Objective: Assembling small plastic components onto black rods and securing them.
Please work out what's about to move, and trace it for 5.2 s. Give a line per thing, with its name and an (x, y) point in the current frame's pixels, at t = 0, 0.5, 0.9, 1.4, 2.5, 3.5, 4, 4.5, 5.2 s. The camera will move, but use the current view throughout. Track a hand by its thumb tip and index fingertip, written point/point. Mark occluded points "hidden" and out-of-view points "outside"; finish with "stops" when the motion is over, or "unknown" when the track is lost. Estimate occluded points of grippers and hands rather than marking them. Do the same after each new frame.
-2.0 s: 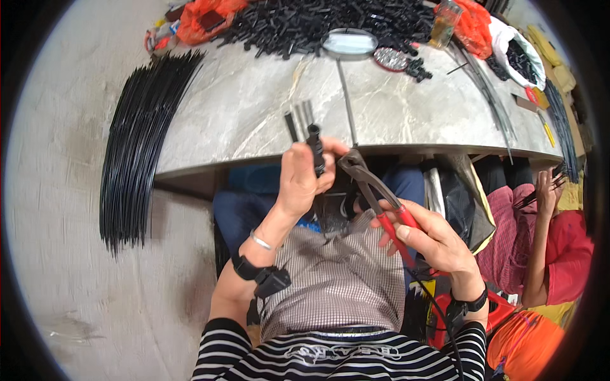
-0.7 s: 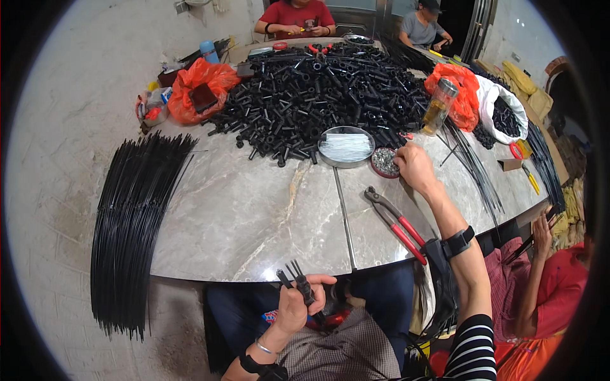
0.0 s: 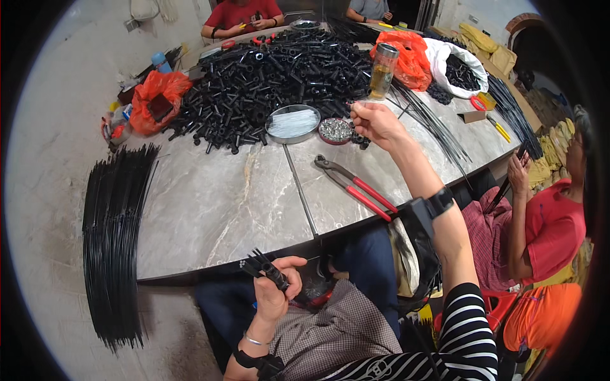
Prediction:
bundle of black rods with plastic runner: (272, 274) (264, 277) (263, 278) (270, 286) (263, 293) (265, 290) (262, 287) (259, 289) (260, 292)
tiny metal crimp sleeve: (351, 107) (348, 111) (345, 113) (358, 168) (360, 163) (310, 245) (279, 289) (274, 289) (273, 292)
left hand: (257, 285)/(304, 261) (248, 286)/(296, 262) (247, 287)/(295, 263) (256, 295)/(299, 267) (247, 299)/(289, 272) (242, 295)/(288, 267) (243, 293)/(277, 255) (238, 300)/(272, 254) (240, 299)/(272, 258)
right hand: (352, 104)/(352, 110) (344, 111)/(343, 116) (348, 112)/(342, 111) (366, 164)/(352, 159) (366, 161)/(356, 155) (306, 272)/(295, 265) (286, 287)/(279, 281) (282, 287)/(278, 279) (281, 290)/(278, 283)

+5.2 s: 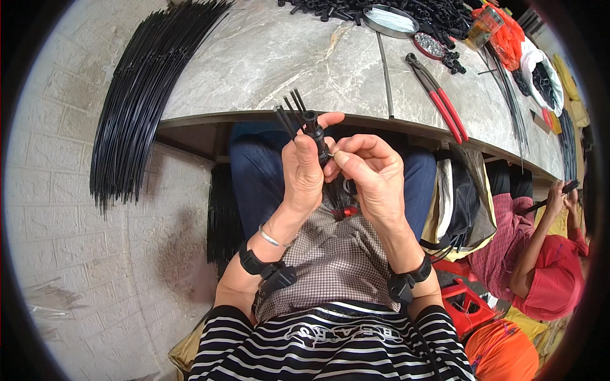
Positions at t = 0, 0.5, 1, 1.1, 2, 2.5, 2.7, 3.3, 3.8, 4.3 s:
red-handled pincers: (437, 95) (437, 95) (437, 95) (437, 95) (437, 95) (437, 95) (437, 95) (382, 191) (373, 208) (374, 214)
bundle of black rods with plastic runner: (317, 148) (317, 147) (317, 149) (318, 150) (317, 146) (327, 144) (303, 135) (308, 133) (317, 145) (319, 151)
left hand: (300, 139)/(339, 120) (295, 142)/(340, 121) (300, 145)/(339, 130) (302, 146)/(339, 131) (299, 139)/(343, 130) (310, 139)/(348, 127) (282, 128)/(324, 137) (279, 117)/(336, 136) (290, 132)/(344, 147) (293, 141)/(345, 153)
right hand: (342, 154)/(341, 146) (343, 155)/(341, 146) (342, 154)/(339, 146) (342, 154)/(339, 145) (336, 153)/(341, 138) (346, 154)/(349, 136) (411, 111)/(425, 89) (410, 215)/(390, 198) (400, 226)/(376, 220) (395, 228)/(374, 227)

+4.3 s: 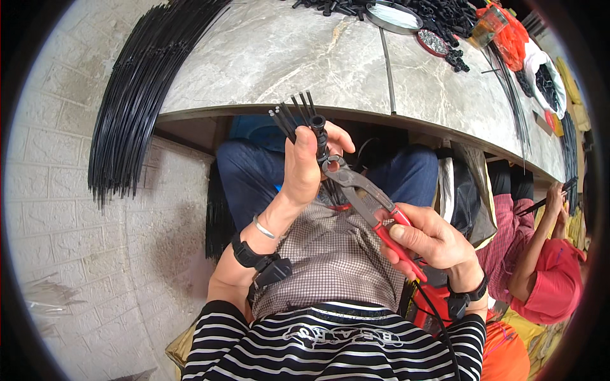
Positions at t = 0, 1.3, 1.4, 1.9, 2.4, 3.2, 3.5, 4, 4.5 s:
red-handled pincers: (375, 211) (438, 110) (452, 105) (476, 117) stops
bundle of black rods with plastic runner: (319, 146) (317, 121) (328, 138) (257, 144) (335, 157) (478, 157) (443, 188) (437, 217) (436, 212)
left hand: (292, 134)/(346, 148) (350, 130)/(349, 114) (361, 147)/(355, 129) (81, 129)/(93, 136) (118, 157)/(128, 163) (383, 246)/(387, 236) (468, 141)/(513, 89) (475, 157)/(515, 126) (470, 138)/(494, 109)
right hand: (396, 226)/(374, 224) (443, 138)/(447, 119) (451, 126)/(460, 108) (402, 247)/(384, 230) (435, 177)/(418, 140) (509, 122)/(486, 125) (468, 148)/(441, 152) (441, 174)/(415, 182) (451, 176)/(425, 174)

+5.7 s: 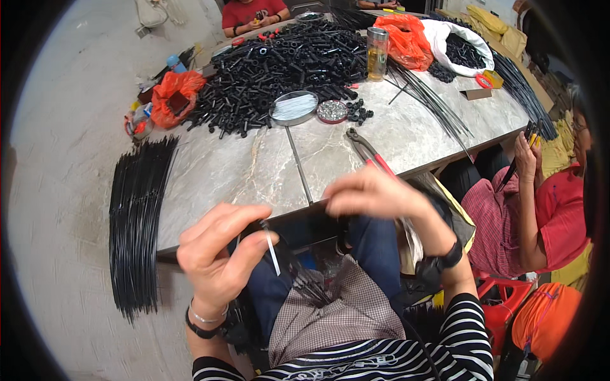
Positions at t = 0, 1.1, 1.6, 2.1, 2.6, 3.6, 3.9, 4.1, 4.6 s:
bundle of black rods with plastic runner: (291, 267) (282, 254) (284, 257) (300, 253) (303, 270) (291, 283) (290, 283) (290, 281) (299, 288)
round black plastic cap: hidden hidden (398, 133) (355, 142) (297, 197) (277, 208) (270, 211) stops
left hand: (272, 234)/(266, 209) (265, 238)/(244, 208) (258, 229)/(248, 204) (293, 205)/(287, 181) (297, 212)/(298, 173) (267, 219)/(275, 190) (264, 224)/(272, 189) stops
right hand: (340, 200)/(333, 192) (393, 127)/(396, 132) (404, 136)/(398, 129) (364, 151)/(356, 137) (316, 209)/(307, 186) (294, 220)/(278, 199) (291, 222)/(277, 204) (289, 218)/(274, 199) (285, 217)/(272, 201)

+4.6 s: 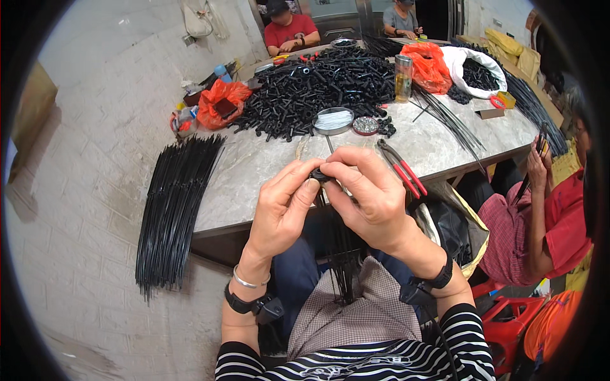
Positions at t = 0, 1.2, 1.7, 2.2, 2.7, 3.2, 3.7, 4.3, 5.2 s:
bundle of black rods with plastic runner: (340, 243) (341, 236) (338, 240) (341, 241) (340, 243) (343, 245) (341, 246) (332, 247) (318, 249)
round black plastic cap: (320, 175) (327, 180) (320, 182) (322, 178) (323, 175) (334, 179) (329, 181) (317, 182) (313, 199)
left hand: (317, 186)/(322, 163) (333, 195)/(340, 176) (327, 190)/(332, 173) (323, 187)/(330, 168) (325, 183)/(328, 162) (340, 198)/(337, 164) (340, 195)/(337, 170) (322, 190)/(329, 171) (311, 208)/(314, 166)
right hand: (332, 185)/(329, 164) (342, 202)/(345, 194) (334, 202)/(340, 194) (337, 197)/(343, 192) (337, 193)/(343, 190) (338, 217)/(340, 188) (339, 211)/(343, 203) (323, 207)/(330, 202) (330, 230)/(330, 186)

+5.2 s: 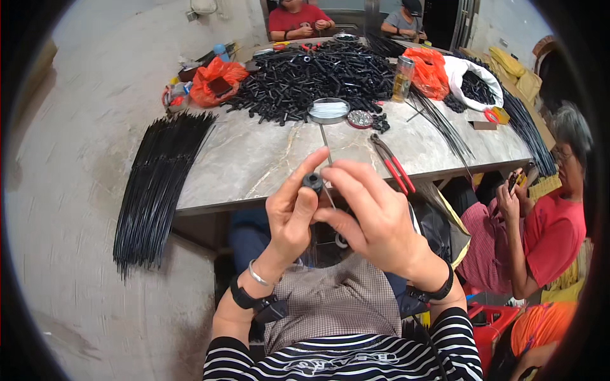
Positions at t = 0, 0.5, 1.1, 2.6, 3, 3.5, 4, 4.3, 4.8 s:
red-handled pincers: (392, 163) (392, 163) (387, 153) (344, 238) stops
bundle of black rods with plastic runner: (313, 233) (367, 260) (300, 202) (303, 222) (310, 228) stops
round black plastic cap: (312, 182) (358, 245) (298, 197) (303, 214) (311, 218) (305, 215) stops
left hand: (310, 190)/(315, 149) (366, 254)/(369, 212) (290, 193)/(309, 201) (291, 197)/(317, 209) (302, 200)/(326, 215) (296, 200)/(320, 211) (298, 203)/(321, 215) stops
right hand: (325, 215)/(331, 170) (373, 248)/(370, 237) (385, 168)/(397, 156) (354, 252)/(351, 231) (355, 273)/(360, 259) (354, 264)/(357, 250) (354, 265)/(356, 251) (358, 268)/(356, 249) (366, 264)/(363, 242)

